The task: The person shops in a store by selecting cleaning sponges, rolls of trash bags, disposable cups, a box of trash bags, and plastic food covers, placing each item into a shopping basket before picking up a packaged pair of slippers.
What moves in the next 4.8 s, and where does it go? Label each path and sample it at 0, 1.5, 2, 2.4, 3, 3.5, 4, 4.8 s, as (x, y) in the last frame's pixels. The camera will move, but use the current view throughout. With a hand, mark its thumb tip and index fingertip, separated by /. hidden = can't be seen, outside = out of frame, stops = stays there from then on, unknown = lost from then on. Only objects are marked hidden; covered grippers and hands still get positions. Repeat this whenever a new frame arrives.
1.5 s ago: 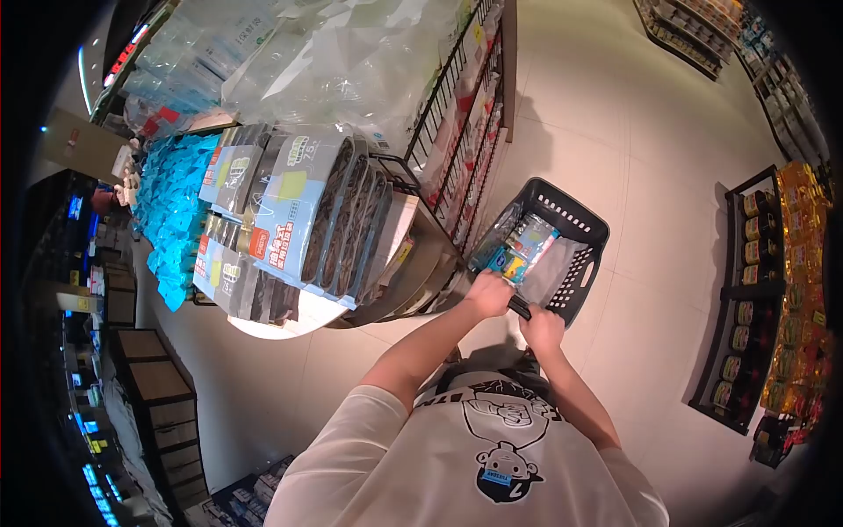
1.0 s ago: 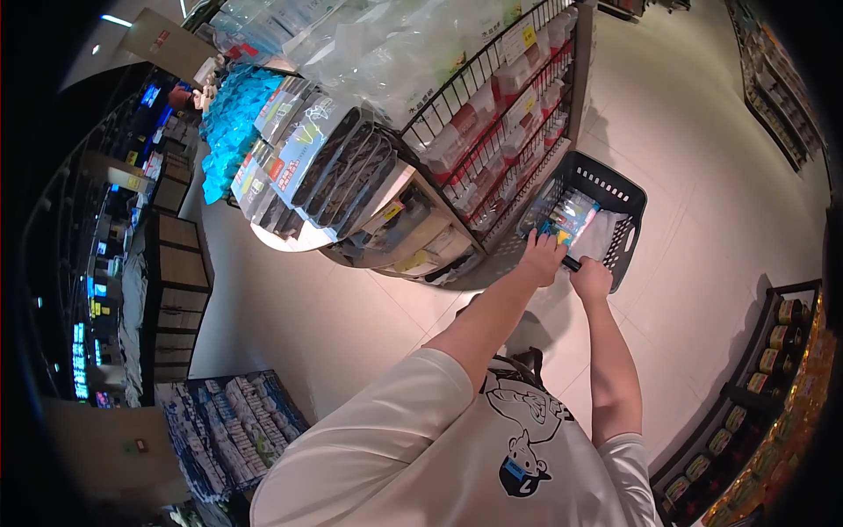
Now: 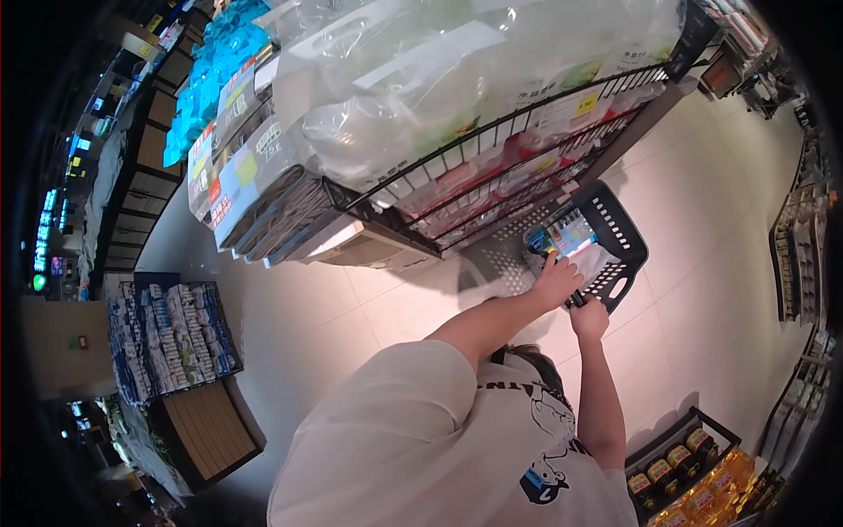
black wheeled shopping basket: (589, 245) (628, 275) (607, 254) (596, 229) stops
pack of disposable cups with red label: (454, 184) (454, 184) (454, 184) (454, 184) (468, 179) (463, 183) (465, 192) (559, 242)
left hand: (568, 286)/(572, 282) (588, 300)/(597, 284) (586, 301)/(600, 282) (436, 229)/(418, 222) (419, 203)/(401, 207) (415, 215)/(406, 209) (408, 229)/(410, 218) (472, 235)/(463, 222)
right hand: (578, 306)/(582, 302) (593, 303)/(603, 301) (597, 300)/(604, 294) (536, 196)/(538, 166) (505, 132)/(508, 125) (512, 150)/(518, 143) (531, 165)/(533, 158) (660, 207)/(667, 204)

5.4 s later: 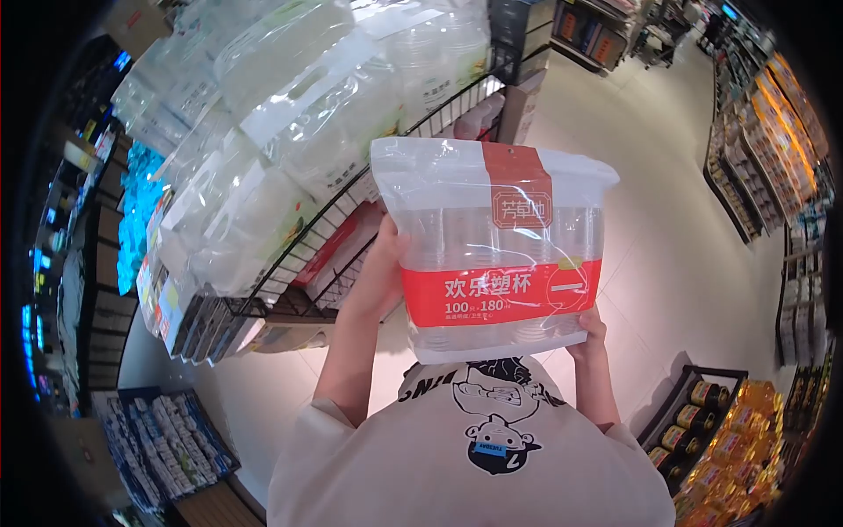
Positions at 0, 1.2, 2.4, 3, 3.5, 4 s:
pack of disposable cups with red label: (495, 250) (534, 246) (324, 318) (350, 304) (378, 288) (412, 278)
left hand: (401, 228)/(415, 208) (453, 272)/(461, 254) (339, 393)/(386, 358) (314, 407)/(327, 345) (298, 412)/(301, 344) (326, 416)/(342, 326)
right hand: (581, 317)/(564, 276) (586, 376)/(595, 289) (391, 352)/(381, 315) (418, 306)/(397, 283) (466, 280)/(440, 266) (526, 287)/(492, 260)

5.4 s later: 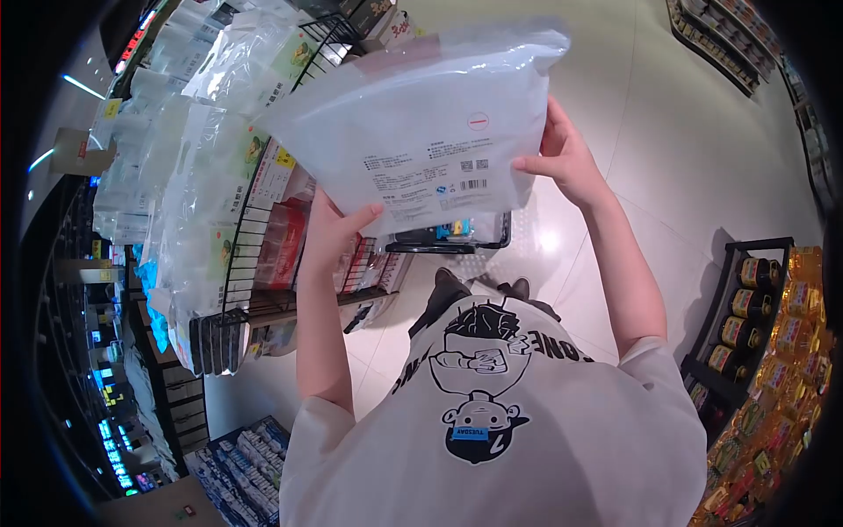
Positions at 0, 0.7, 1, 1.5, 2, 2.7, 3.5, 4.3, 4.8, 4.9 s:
black wheeled shopping basket: (454, 232) (454, 232) (454, 232) (454, 232) (436, 180) (460, 216) (465, 171) (480, 156) (511, 132) (518, 121)
pack of disposable cups with red label: (421, 138) (434, 186) (440, 190) (503, 80) stops
left hand: (370, 201)/(355, 163) (408, 208)/(410, 179) (422, 206)/(428, 185) (434, 224)/(436, 221) (412, 246)/(412, 245) (400, 277)/(397, 271) (419, 209)/(424, 195) (429, 199)/(444, 177) (464, 150)/(478, 130) (475, 138)/(488, 119)
right hand: (521, 157)/(523, 95) (518, 176)/(484, 182) (465, 181)/(460, 190) (479, 223)/(485, 225) (426, 245)/(434, 244) (413, 285)/(422, 285) (450, 224)/(459, 214) (460, 201)/(472, 201) (496, 149)/(504, 151) (504, 137)/(510, 140)

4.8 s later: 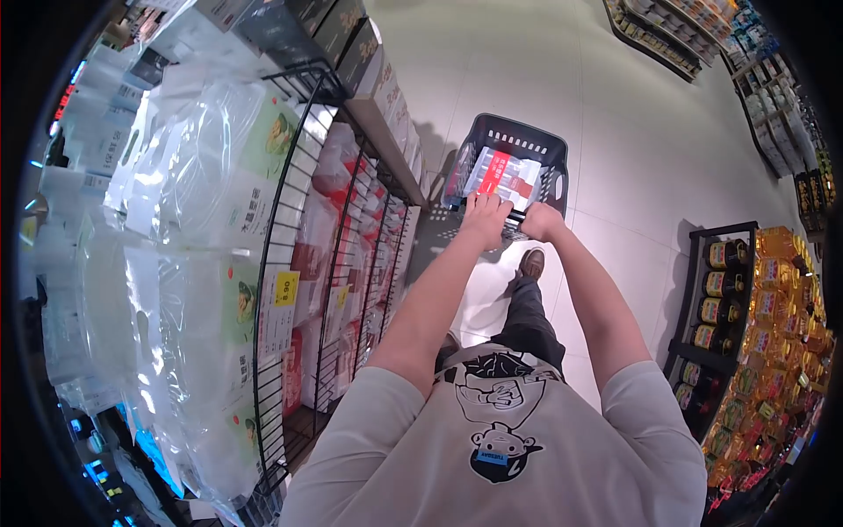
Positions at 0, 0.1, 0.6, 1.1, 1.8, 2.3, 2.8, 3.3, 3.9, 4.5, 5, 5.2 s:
black wheeled shopping basket: (511, 178) (520, 158) (543, 99) (516, 66) (484, 61) (469, 52) (466, 38) (472, 45) stops
black box of trash bags: (292, 20) (292, 20) (292, 20) (292, 20) (292, 20) (292, 20) (292, 20) (292, 20) (309, 17) outside outside outside
left hand: (493, 232)/(507, 205) (502, 214)/(514, 187) (547, 152)/(542, 122) (555, 110)/(542, 78) (550, 81)/(546, 74) (522, 53)/(517, 54) (504, 52)/(499, 53) (474, 34)/(456, 29) (355, 27)/(309, 40) outside outside outside
right hand: (527, 225)/(531, 222) (533, 209)/(535, 207) (566, 138)/(565, 136) (562, 87)/(557, 85) (563, 74)/(563, 76) (530, 53)/(529, 51) (516, 42)/(512, 41) (469, 1)/outside outside outside outside outside

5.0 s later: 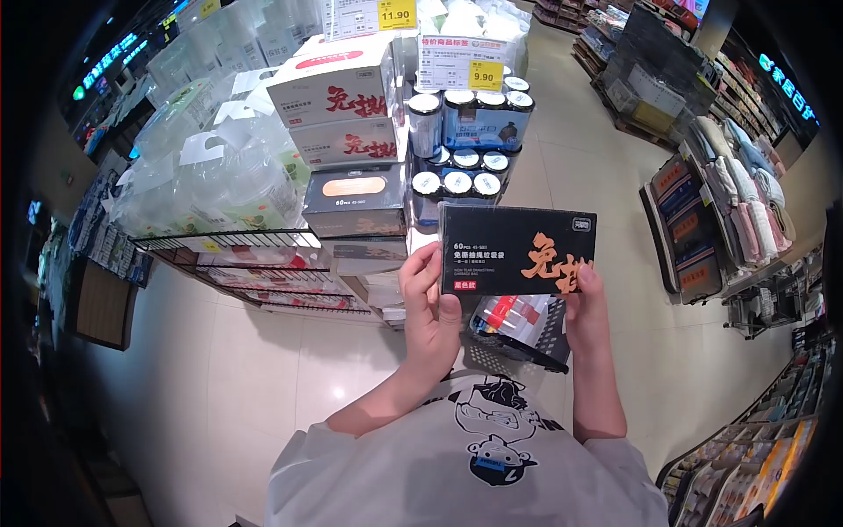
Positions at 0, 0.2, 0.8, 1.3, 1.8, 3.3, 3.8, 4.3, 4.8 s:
black box of trash bags: (518, 250) (540, 251) (541, 257) (537, 266) (532, 293) (524, 277) (520, 274) (519, 311) (515, 318)
left hand: (454, 299)/(435, 250) (468, 295)/(456, 251) (474, 280)/(438, 235) (478, 304)/(433, 221) (469, 336)/(442, 230) (462, 279)/(502, 300) (468, 313)/(478, 288) (476, 329)/(471, 277) (469, 318)/(462, 294)
right hand: (581, 264)/(561, 251) (608, 280)/(578, 256) (601, 289)/(578, 257) (588, 309)/(577, 259) (573, 335)/(590, 254) (576, 283)/(585, 260) (568, 302)/(586, 260) (551, 323)/(578, 276) (555, 323)/(588, 304)

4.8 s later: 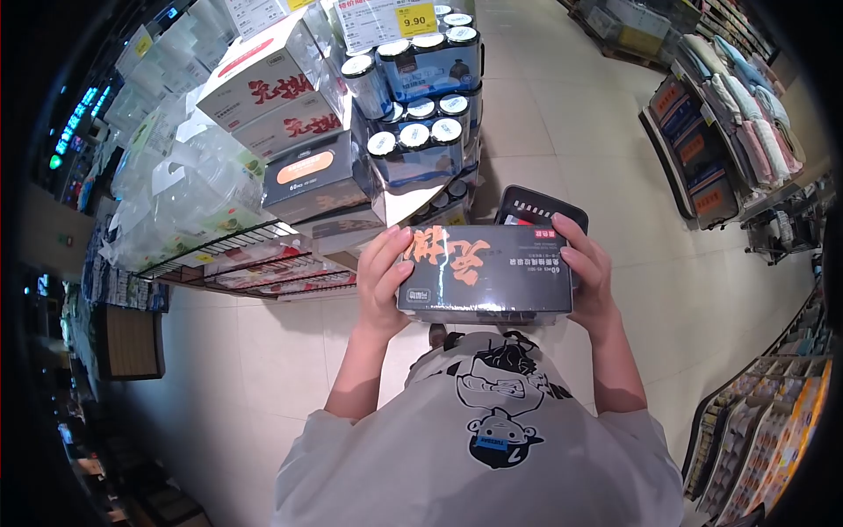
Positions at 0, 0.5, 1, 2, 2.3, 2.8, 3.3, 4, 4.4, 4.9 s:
black wheeled shopping basket: (540, 213) (540, 213) (540, 213) (540, 213) (540, 213) (540, 213) (612, 173) (620, 170) (561, 132) (539, 100)
black box of trash bags: (485, 273) (521, 279) (548, 277) (535, 257) (517, 274) (509, 273) stops
left hand: (438, 279)/(409, 257) (468, 326)/(456, 243) (514, 276)/(510, 273) (514, 251)/(519, 258) (496, 275)/(491, 273) (510, 271)/(506, 273) (541, 297)/(538, 293) (541, 253)/(537, 249) (566, 225)/(563, 222) (576, 204)/(571, 202)
right hand: (536, 271)/(564, 247) (555, 319)/(557, 252) (593, 287)/(571, 295) (554, 248)/(551, 262) (528, 264)/(530, 275) (525, 286)/(526, 288) (556, 299)/(552, 294) (557, 261)/(562, 259) (582, 230)/(585, 228) (599, 208)/(595, 205)

